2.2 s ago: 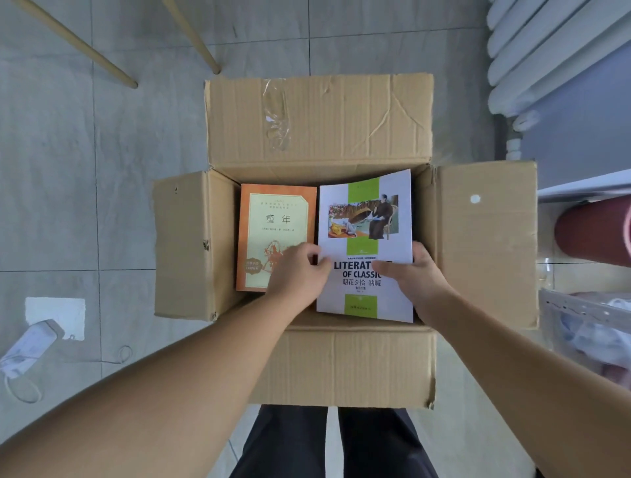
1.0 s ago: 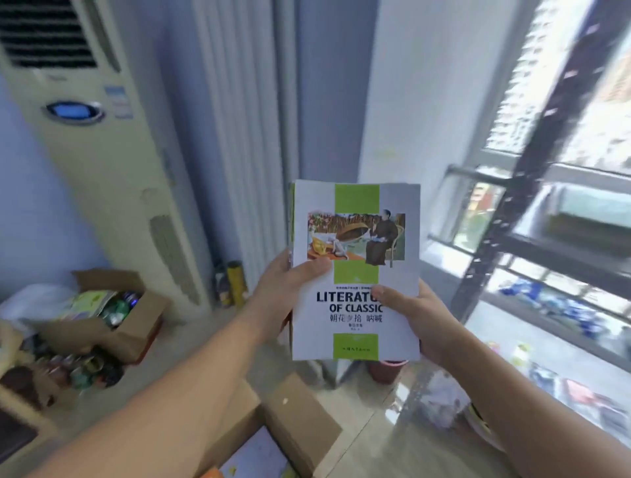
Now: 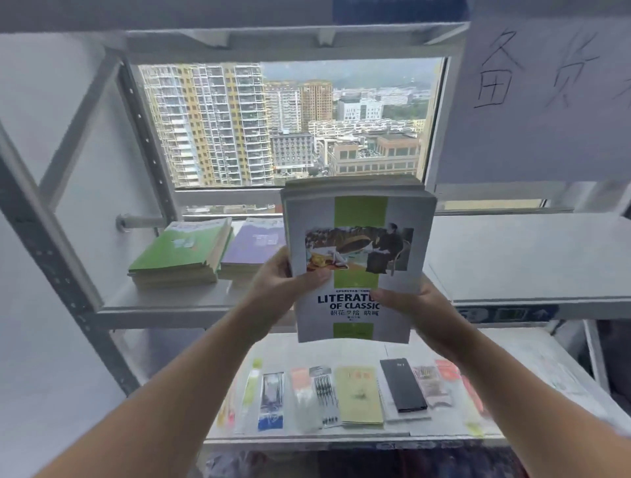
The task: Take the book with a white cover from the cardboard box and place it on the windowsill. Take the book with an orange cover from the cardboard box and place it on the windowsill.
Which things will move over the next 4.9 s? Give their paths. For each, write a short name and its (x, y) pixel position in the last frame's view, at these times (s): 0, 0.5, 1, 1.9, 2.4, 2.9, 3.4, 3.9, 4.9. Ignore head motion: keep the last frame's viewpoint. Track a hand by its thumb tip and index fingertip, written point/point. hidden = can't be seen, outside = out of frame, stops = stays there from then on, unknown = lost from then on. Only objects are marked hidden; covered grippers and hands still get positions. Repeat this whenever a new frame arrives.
stack of books with white and green cover: (357, 266) (363, 243) (355, 248) (344, 245) stops
left hand: (326, 274)/(320, 256) (344, 252)/(334, 241) (335, 249)/(321, 257) (213, 306)/(192, 289) outside unknown
right hand: (370, 293)/(368, 268) (369, 261)/(368, 248) (360, 256)/(360, 263) (256, 270)/(259, 235) outside outside outside outside outside

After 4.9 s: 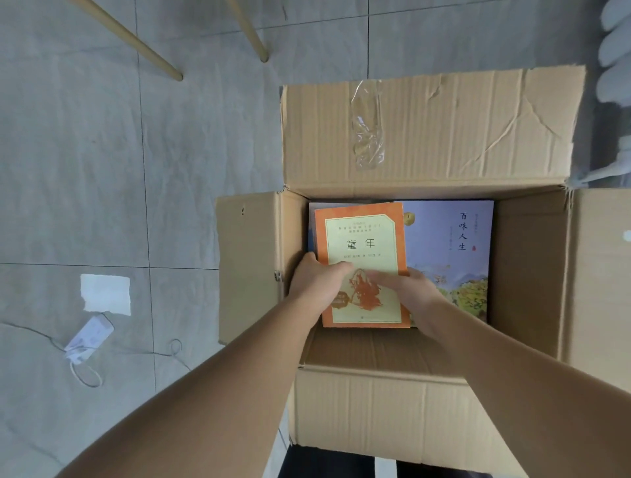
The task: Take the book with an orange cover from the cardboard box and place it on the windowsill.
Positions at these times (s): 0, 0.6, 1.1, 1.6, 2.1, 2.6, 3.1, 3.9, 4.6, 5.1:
stack of books with orange cover: (362, 264) (368, 276) (428, 292) hidden hidden hidden hidden hidden hidden hidden
left hand: (350, 263)/(334, 261) (356, 277)/(336, 271) (420, 269)/(396, 266) unknown
right hand: (363, 273)/(370, 273) (370, 282)/(379, 276) (444, 317)/(431, 292) unknown

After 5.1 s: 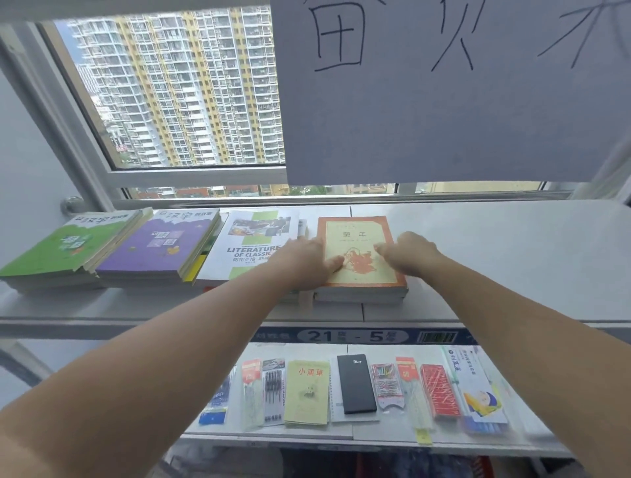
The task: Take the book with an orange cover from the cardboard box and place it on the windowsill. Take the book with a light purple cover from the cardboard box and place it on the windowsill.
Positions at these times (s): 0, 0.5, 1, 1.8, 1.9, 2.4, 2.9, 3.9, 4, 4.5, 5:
left hand: (340, 258)/(315, 253) (214, 283)/(188, 265) outside unknown
right hand: (375, 244)/(393, 247) (240, 255)/(255, 218) outside outside outside outside outside outside outside outside outside

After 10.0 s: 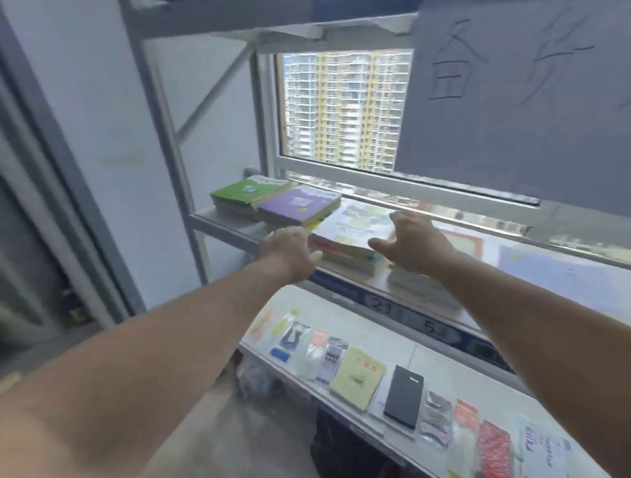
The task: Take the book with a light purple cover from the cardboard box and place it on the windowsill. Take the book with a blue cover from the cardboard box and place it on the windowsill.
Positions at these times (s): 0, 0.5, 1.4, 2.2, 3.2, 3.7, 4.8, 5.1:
stack of books with blue cover: hidden hidden outside outside outside outside outside (27, 238)
left hand: (321, 252)/(308, 236) outside outside outside outside outside outside outside/(5, 217)
right hand: (369, 239)/(393, 223) (60, 279)/(98, 245) outside outside outside outside outside outside

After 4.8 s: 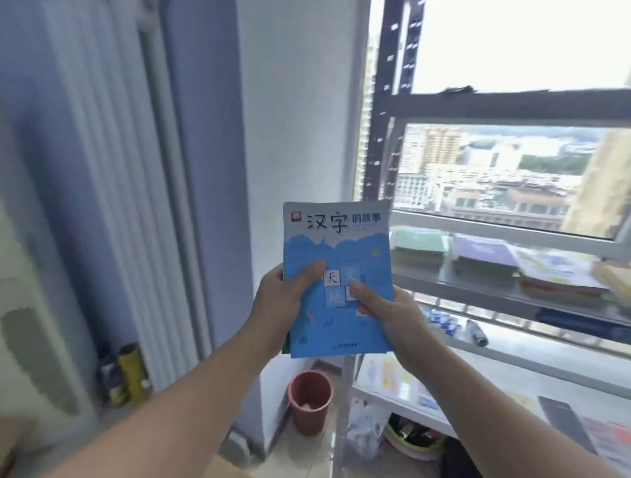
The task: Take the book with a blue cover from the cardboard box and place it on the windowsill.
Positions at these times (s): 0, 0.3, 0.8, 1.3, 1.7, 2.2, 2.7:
stack of books with blue cover: (338, 279) (527, 302) outside outside outside outside outside
left hand: (324, 263)/(321, 269) (542, 283)/(506, 285) outside outside outside outside outside
right hand: (349, 287)/(346, 291) (569, 316)/(547, 317) outside outside outside outside outside

